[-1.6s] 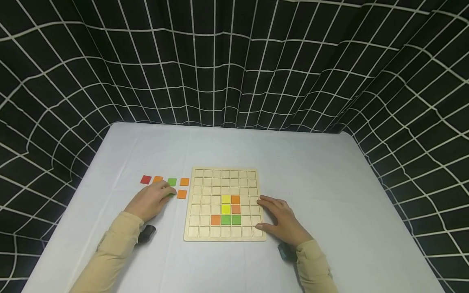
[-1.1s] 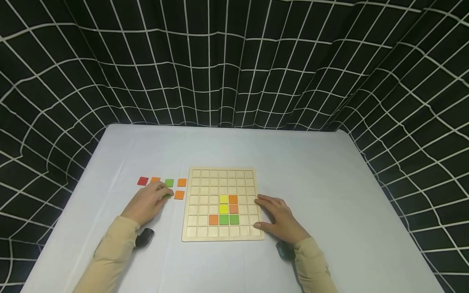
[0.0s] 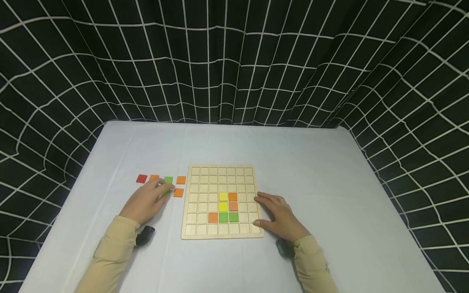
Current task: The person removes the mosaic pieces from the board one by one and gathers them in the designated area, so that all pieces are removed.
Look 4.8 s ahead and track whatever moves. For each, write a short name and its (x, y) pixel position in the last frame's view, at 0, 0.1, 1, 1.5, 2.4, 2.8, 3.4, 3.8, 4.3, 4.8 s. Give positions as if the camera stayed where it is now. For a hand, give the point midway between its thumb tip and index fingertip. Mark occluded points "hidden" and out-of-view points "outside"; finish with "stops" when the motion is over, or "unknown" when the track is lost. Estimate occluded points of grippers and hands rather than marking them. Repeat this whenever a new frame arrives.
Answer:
yellow square tile: (224, 197) (224, 197) (224, 197) (224, 197) (223, 199) (223, 200) (222, 200) (218, 195) (199, 183) (173, 173)
left hand: (176, 192) (177, 190) (224, 182) (230, 194) (231, 201) (230, 202) (229, 201) (224, 196) (207, 185) (182, 174)

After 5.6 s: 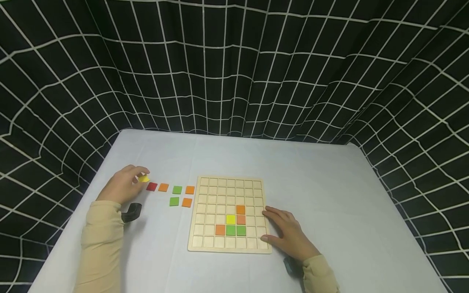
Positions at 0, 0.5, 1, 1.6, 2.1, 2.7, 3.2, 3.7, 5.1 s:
yellow square tile: (144, 179) (140, 190) (144, 197) stops
left hand: (151, 179) (146, 192) (150, 200) (154, 199) (153, 199) (153, 197) (165, 181) (192, 183) (239, 222)

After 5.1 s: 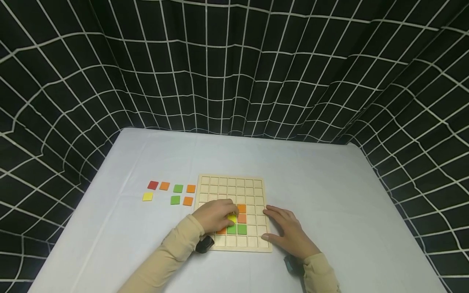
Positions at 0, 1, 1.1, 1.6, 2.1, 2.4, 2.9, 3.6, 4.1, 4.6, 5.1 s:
yellow square tile: (232, 219) (232, 218) (232, 218) (232, 217) (231, 218) (231, 219) (230, 218) (227, 209) (201, 189) (177, 183) (164, 187)
left hand: (240, 221) (241, 222) (241, 222) (240, 223) (241, 221) (241, 222) (240, 223) (234, 211) (208, 190) (185, 185) (171, 189)

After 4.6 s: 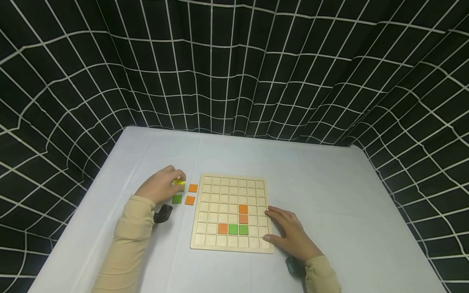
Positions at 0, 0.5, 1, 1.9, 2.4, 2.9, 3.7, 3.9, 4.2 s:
yellow square tile: (180, 182) (167, 186) (165, 190) (164, 192) hidden hidden (163, 195) stops
left hand: (187, 185) (174, 188) (171, 194) (172, 196) (173, 193) (191, 191) (224, 218) (230, 226) (234, 232)

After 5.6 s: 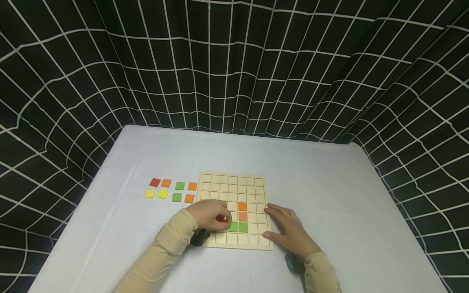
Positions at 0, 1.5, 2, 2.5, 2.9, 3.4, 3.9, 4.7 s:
orange square tile: (224, 220) (214, 208) (199, 202) (191, 203) (189, 205) (189, 207) (189, 207) hidden
left hand: (232, 227) (221, 212) (205, 206) (195, 207) (193, 211) (194, 212) (194, 211) (207, 204)

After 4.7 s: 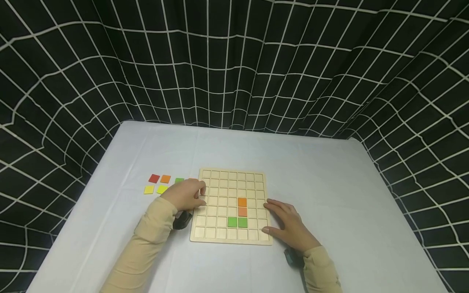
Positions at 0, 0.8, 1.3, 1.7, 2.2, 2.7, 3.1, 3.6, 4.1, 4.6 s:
green square tile: (232, 221) (232, 221) (233, 222) (234, 221) (233, 220) (232, 221) (232, 221) (233, 218) (222, 204) (199, 200)
left hand: (207, 200) (231, 211) (241, 226) (241, 225) (242, 225) (240, 228) (240, 227) (240, 222) (230, 206) (203, 202)

